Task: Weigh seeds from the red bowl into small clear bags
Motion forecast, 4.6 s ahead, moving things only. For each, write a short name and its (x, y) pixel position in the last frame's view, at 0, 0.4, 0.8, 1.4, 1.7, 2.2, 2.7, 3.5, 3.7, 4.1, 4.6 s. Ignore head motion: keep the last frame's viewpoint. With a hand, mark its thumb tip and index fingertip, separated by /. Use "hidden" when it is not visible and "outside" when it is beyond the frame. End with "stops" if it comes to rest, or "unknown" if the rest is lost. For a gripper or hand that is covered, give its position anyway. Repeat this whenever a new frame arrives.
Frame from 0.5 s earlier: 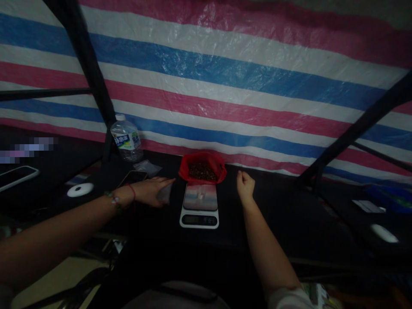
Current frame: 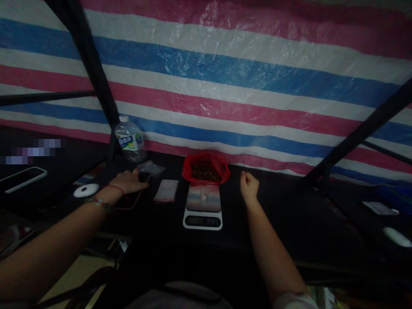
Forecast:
small clear plastic bag: (204, 197) (204, 197) (204, 197) (210, 199) (212, 191) (205, 180) (199, 171) stops
right hand: (243, 173)/(244, 183) (243, 173)/(244, 183) (242, 173)/(244, 183) (227, 180)/(222, 176) (223, 177)/(217, 174) (200, 179)/(196, 172) (208, 171)/(203, 170) (205, 173)/(201, 170) (207, 173)/(203, 171) (203, 164)/(199, 161) (199, 168)/(195, 168)

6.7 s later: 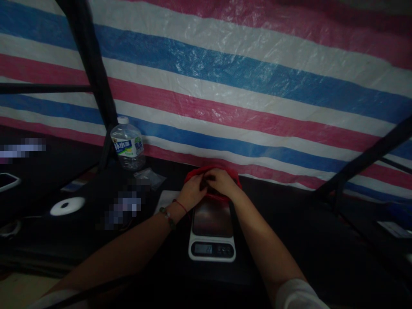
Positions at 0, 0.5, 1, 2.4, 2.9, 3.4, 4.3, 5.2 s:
right hand: (210, 180)/(203, 179) (216, 180)/(209, 179) (215, 187)/(212, 184) (210, 173)/(206, 173) (181, 229)/(176, 232) (210, 178)/(204, 179) unknown

